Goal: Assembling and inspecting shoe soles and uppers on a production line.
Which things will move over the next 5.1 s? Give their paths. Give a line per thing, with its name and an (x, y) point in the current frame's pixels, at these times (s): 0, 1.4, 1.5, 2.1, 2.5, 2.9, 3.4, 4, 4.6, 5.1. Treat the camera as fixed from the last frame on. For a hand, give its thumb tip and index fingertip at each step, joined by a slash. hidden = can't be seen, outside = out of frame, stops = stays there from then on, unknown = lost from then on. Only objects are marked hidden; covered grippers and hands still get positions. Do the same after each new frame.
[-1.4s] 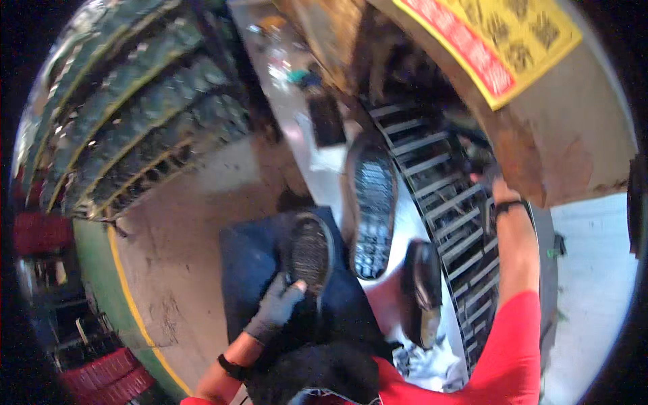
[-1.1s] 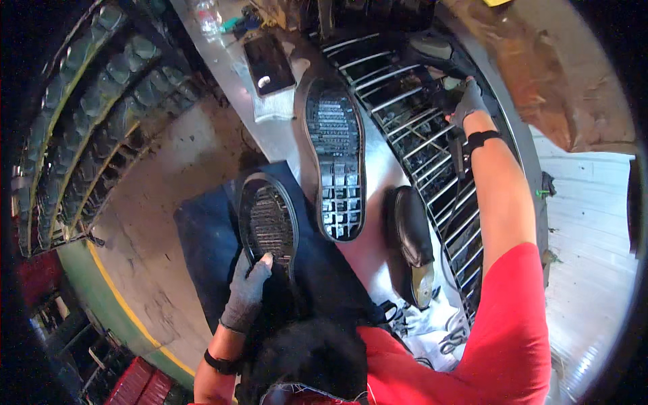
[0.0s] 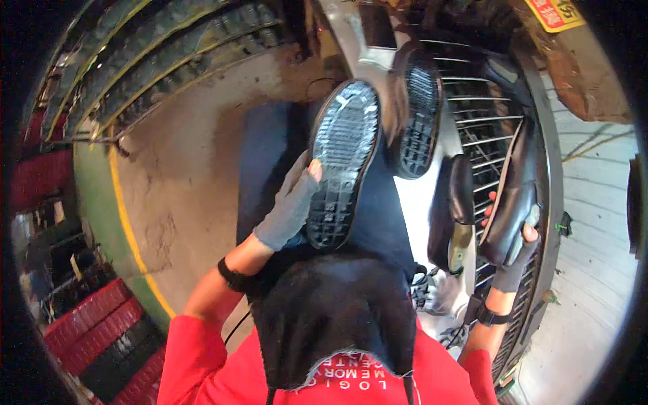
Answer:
black rubber sole: (340, 162) (328, 167) (328, 168) (329, 161) (329, 161) (329, 161) (329, 161) (329, 161) (329, 161) (317, 162)
black leather shoe upper on green last: (511, 192) (427, 179) (416, 178) (311, 166) (235, 181) (224, 188) (234, 166) (234, 169) (245, 178) (242, 183)
black rubber sole: (418, 113) (418, 113) (418, 113) (418, 113) (418, 113) (418, 113) (418, 113) (414, 109) (481, 242) (480, 242)
left hand: (317, 161)/(332, 148) (301, 163)/(322, 161) (306, 163)/(322, 162) (266, 142)/(331, 137) (187, 170)/(272, 146) (191, 179)/(261, 159) (223, 167)/(262, 146) (203, 157)/(258, 142) (200, 167)/(272, 145) (195, 173)/(271, 154)
right hand: (529, 225)/(500, 192) (423, 229)/(424, 195) (412, 240)/(420, 185) (410, 178)/(352, 142) (355, 195)/(366, 189) (353, 199)/(364, 183) (393, 178)/(420, 139) (404, 173)/(424, 141) (444, 303)/(452, 283) (323, 185)/(340, 186)

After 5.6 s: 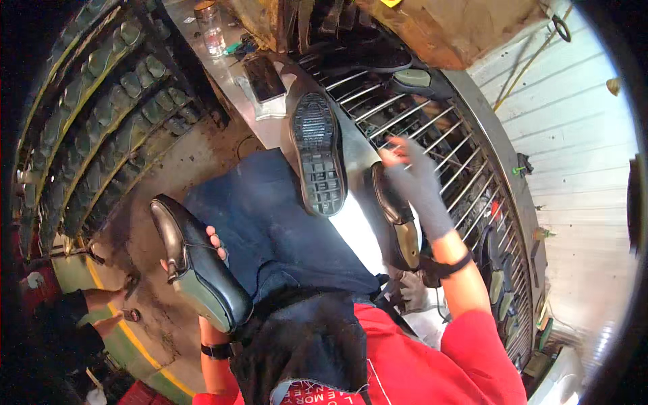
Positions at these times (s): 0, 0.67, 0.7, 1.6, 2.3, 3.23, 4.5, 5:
black leather shoe upper on green last: (199, 263) (198, 271) (197, 272) (340, 214) (281, 234) (249, 262) (198, 241) (246, 217)
black rubber sole: (433, 216) (442, 191) (423, 189) (249, 242) (202, 187) (196, 220) (134, 207) (196, 210)
left hand: (162, 262)/(210, 227) (154, 265)/(212, 230) (153, 266)/(212, 230) (222, 184)/(214, 166) (161, 193)/(211, 150) (222, 305)/(176, 207) (157, 267)/(115, 214) (259, 267)/(215, 217)
right hand: (387, 159)/(394, 147) (463, 170)/(452, 159) (453, 163)/(439, 147) (343, 192)/(313, 205) (298, 215)/(271, 235) (258, 259)/(255, 257) (252, 307)/(247, 216) (285, 286)/(288, 202)

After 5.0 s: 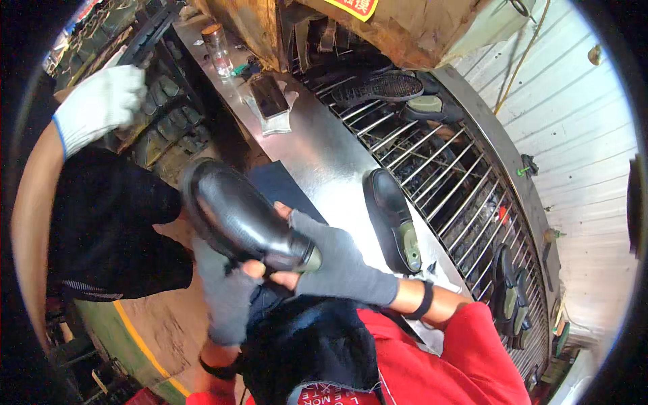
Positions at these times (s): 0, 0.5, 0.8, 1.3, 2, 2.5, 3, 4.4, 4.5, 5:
black leather shoe upper on green last: (248, 218) (253, 239) (255, 246) hidden hidden hidden hidden hidden hidden hidden
black rubber sole: (202, 208) (251, 224) (257, 236) stops
black leather shoe upper on green last: (429, 107) (429, 107) (429, 107) (429, 107) (432, 135) (351, 178) (152, 247) (168, 260) (179, 263) (332, 236)
left hand: (255, 259)/(219, 216) (251, 281)/(271, 266) (199, 242)/(199, 223) (383, 184)/(381, 190) (182, 262)/(180, 254) (176, 231)/(174, 216) (140, 269)/(170, 233) (154, 277)/(191, 234) (164, 274)/(201, 234) (168, 217)/(168, 203)
right hand: (279, 277)/(283, 201) (285, 254)/(280, 226) (399, 245)/(417, 219) (384, 201)/(380, 214) (446, 126)/(440, 127) (360, 218)/(355, 204) (243, 233)/(234, 203) (363, 175)/(358, 174) (351, 185)/(348, 177) (374, 235)/(350, 231)

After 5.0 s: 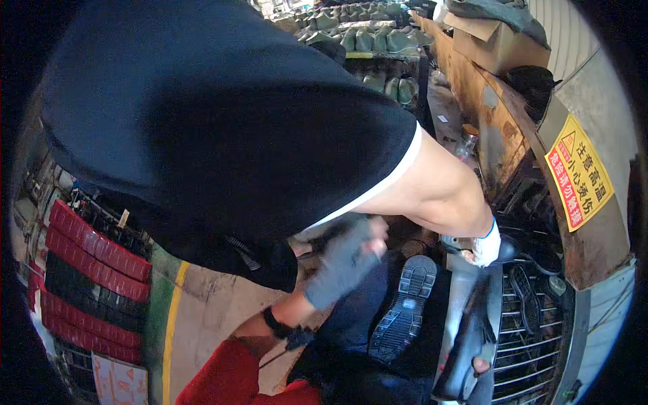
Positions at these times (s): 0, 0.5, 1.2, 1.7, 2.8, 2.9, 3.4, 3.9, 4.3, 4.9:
black leather shoe upper on green last: (466, 349) (474, 364) (461, 369) stops
black rubber sole: hidden hidden hidden hidden (354, 105) (355, 105) (476, 244) (472, 329) (487, 306) (487, 306)
left hand: (380, 249)/(379, 237) (427, 230)/(426, 221) (457, 235)/(462, 232) (361, 224)/(358, 217) (354, 259)/(337, 272) (346, 261)/(334, 269) (322, 277)/(326, 265) (416, 273)/(432, 283) (412, 255)/(425, 260) (410, 274)/(426, 262)
right hand: (469, 365)/(453, 352) (457, 391)/(482, 375) (494, 360)/(505, 349) (408, 243)/(395, 231) (403, 89)/(386, 102) (399, 94)/(388, 101) (508, 225)/(496, 209) (494, 312)/(496, 308) (437, 267)/(434, 260) (443, 274)/(436, 268)

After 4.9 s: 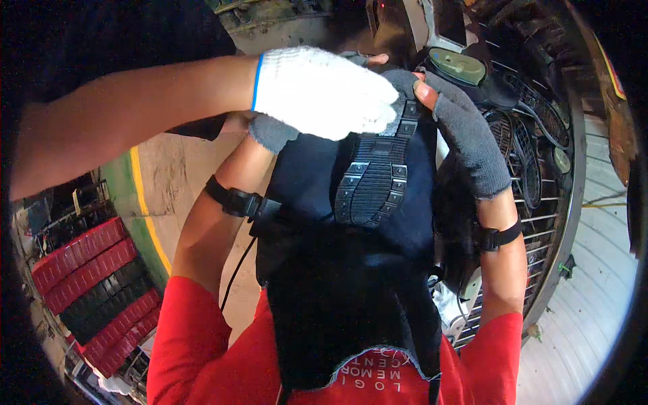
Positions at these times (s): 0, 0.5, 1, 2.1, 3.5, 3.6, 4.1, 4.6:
black leather shoe upper on green last: hidden (371, 159) (443, 185) (422, 127) (388, 91) (389, 78) (387, 72) (445, 265)
black rubber sole: (380, 157) (394, 164) (455, 229) (437, 167) (394, 123) (392, 101) (380, 104) (397, 297)
left hand: (363, 93)/(387, 72) (363, 89)/(387, 64) (378, 252)/(368, 173) (360, 205)/(349, 124) (385, 107)/(389, 75) (411, 29)/(431, 34) (384, 87)/(377, 69) (422, 286)/(467, 147)
right hand: (422, 90)/(407, 81) (425, 48)/(394, 60) (535, 164)/(487, 164) (537, 128)/(460, 95) (419, 117)/(413, 109) (409, 113)/(407, 102) (392, 93)/(389, 64) (455, 174)/(430, 197)

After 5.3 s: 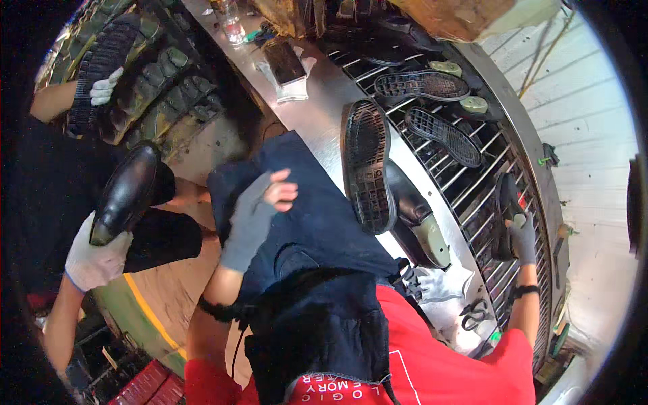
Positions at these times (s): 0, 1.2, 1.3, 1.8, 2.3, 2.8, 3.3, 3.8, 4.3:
black leather shoe upper on green last: (413, 215) (288, 209) (273, 217) (287, 222) (360, 176) (325, 182) (289, 210) (373, 207) (357, 195)
black rubber sole: (369, 167) (369, 167) (369, 167) (369, 167) (275, 202) (246, 193) (223, 207) (261, 207) (253, 209)
left hand: (281, 187)/(288, 174) (225, 197)/(214, 163) (205, 192)/(218, 156) (194, 204)/(265, 148) (247, 156)/(238, 142) (171, 156)/(215, 123) (182, 161)/(215, 133) (206, 147)/(235, 139) (188, 147)/(215, 131)
right hand: (507, 220)/(515, 208) (323, 256)/(328, 207) (309, 266)/(312, 209) (308, 199)/(280, 224) (381, 150)/(348, 162) (343, 152)/(286, 188) (312, 190)/(281, 200) (393, 178)/(378, 197) (379, 165)/(357, 183)

